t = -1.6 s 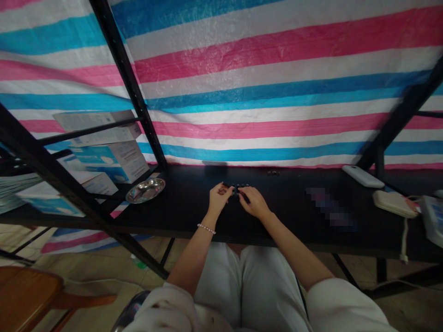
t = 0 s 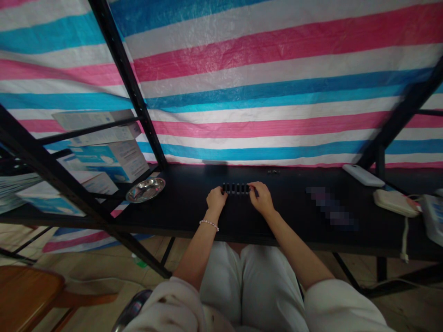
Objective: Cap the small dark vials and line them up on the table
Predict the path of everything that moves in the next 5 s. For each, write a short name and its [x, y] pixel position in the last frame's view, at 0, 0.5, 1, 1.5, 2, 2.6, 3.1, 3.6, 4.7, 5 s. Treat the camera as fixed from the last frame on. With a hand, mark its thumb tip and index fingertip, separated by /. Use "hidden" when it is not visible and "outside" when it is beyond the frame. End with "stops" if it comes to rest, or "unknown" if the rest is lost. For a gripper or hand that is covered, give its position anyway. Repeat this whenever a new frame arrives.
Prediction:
left hand: [226, 193]/[224, 192] [226, 193]/[223, 192] [223, 192]/[220, 190] [217, 191]/[215, 196] stops
right hand: [252, 190]/[247, 186] [252, 190]/[247, 187] [253, 190]/[248, 186] [259, 185]/[261, 187] [269, 181]/[266, 187] [289, 181]/[297, 174] [284, 180]/[292, 170] [249, 185]/[248, 181] [250, 188]/[249, 185] [249, 189]/[248, 187]

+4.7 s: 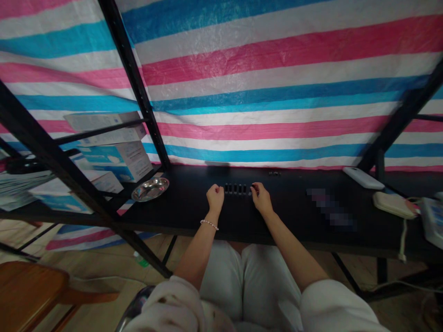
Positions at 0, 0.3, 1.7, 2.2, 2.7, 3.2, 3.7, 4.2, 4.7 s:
small clear vial: [250, 190] [250, 191] [241, 190] [241, 192] [245, 190] [271, 181] [262, 180] stops
small dark vial cap: hidden hidden [235, 189] [236, 190] [232, 188] [237, 189] [254, 178] [257, 178] [259, 180]
left hand: [220, 188]/[218, 194] [221, 189]/[218, 195] [237, 189]/[236, 190] [239, 191]/[238, 190] [233, 186]/[231, 187] [241, 192]/[238, 191] [255, 181]/[254, 180] [256, 181]/[256, 180] [259, 182]/[258, 180]
right hand: [252, 188]/[251, 185] [251, 190]/[250, 187] [245, 195]/[241, 190] [246, 195]/[242, 191] [247, 191]/[248, 191] [270, 182]/[268, 182] [263, 178]/[263, 177] [259, 182]/[259, 180] [262, 183]/[262, 181]

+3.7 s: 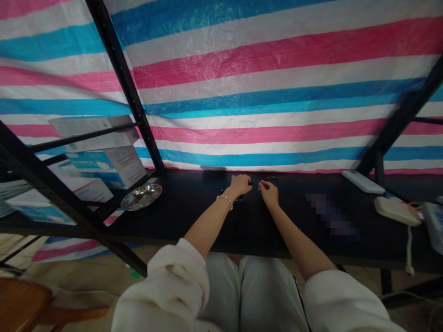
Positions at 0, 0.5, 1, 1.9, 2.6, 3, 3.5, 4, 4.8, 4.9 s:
small clear vial: [242, 196] [242, 196] [242, 196] [242, 196] [242, 196] [245, 196] [255, 186] [252, 189] [251, 192] [251, 193]
left hand: [252, 187]/[250, 186] [253, 186]/[253, 185] [256, 187]/[255, 185] [255, 190]/[254, 189] [246, 193]/[245, 188] [247, 195]/[245, 191] [253, 187]/[251, 186] [249, 192]/[246, 190] stops
right hand: [260, 183]/[261, 182] [257, 187]/[256, 185] [259, 188]/[259, 186] [257, 190]/[258, 188] [270, 185]/[269, 179] [273, 187]/[271, 183] [259, 187]/[258, 184] [255, 190]/[253, 189] [254, 192]/[251, 192] [253, 193]/[250, 193]

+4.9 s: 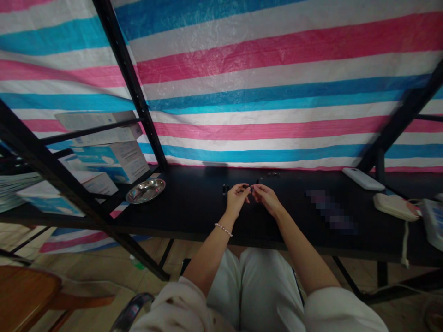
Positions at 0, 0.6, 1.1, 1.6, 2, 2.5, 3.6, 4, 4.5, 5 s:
small clear vial: [252, 188] [251, 190] [250, 194] [271, 178] [265, 187] [264, 184] stops
small dark vial cap: [248, 186] [245, 187] [242, 188] [241, 188] [247, 190] [248, 192] [250, 193] [250, 193] [256, 197] [255, 190]
left hand: [251, 188]/[248, 185] [251, 189]/[250, 190] [246, 187]/[244, 190] [245, 188]/[243, 192] [253, 192]/[248, 198] [254, 193]/[250, 199] [254, 195]/[250, 200] [255, 196]/[250, 201] [260, 200]/[258, 202] [258, 196]/[258, 193]
right hand: [254, 188]/[252, 188] [252, 194]/[250, 195] [251, 197]/[251, 197] [269, 180]/[270, 181] [264, 188]/[264, 188] [263, 186]/[263, 186] [262, 187]/[263, 187] [264, 186]/[267, 184] [271, 186]/[269, 182] [270, 186]/[267, 183]

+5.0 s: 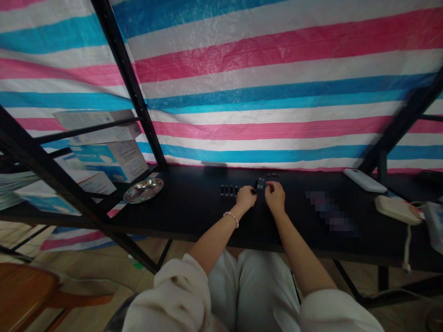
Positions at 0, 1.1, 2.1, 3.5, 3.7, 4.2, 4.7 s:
small dark vial cap: [253, 191] [254, 182] [251, 182] stops
small clear vial: [236, 191] hidden [237, 189] [246, 188] stops
left hand: [257, 197]/[257, 194] [254, 188]/[253, 186] [241, 191]/[237, 183] [247, 186]/[248, 189] [246, 185]/[246, 189] stops
right hand: [269, 187]/[266, 184] [269, 186]/[266, 184] [270, 186]/[267, 183] [251, 192]/[247, 188] stops

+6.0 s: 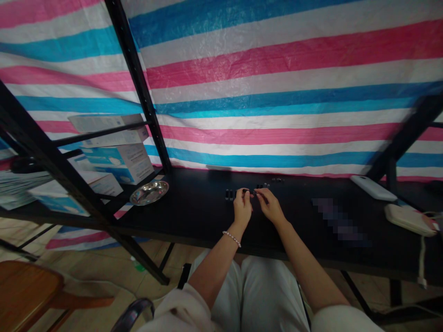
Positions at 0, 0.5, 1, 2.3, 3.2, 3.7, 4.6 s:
small clear vial: [252, 192] [253, 193] [263, 189] [272, 190] stops
small dark vial cap: [246, 191] [248, 192] [244, 192] [255, 197] [255, 188] stops
left hand: [248, 192]/[248, 191] [252, 194]/[251, 192] [248, 193]/[248, 193] [258, 199]/[257, 198] [255, 191]/[255, 190] [256, 194]/[250, 185] [242, 195]/[239, 190]
right hand: [259, 196]/[254, 191] [256, 198]/[252, 193] [263, 194]/[262, 191] [271, 193]/[275, 188] [275, 194]/[275, 188] [277, 192]/[279, 186] [274, 192]/[275, 186]

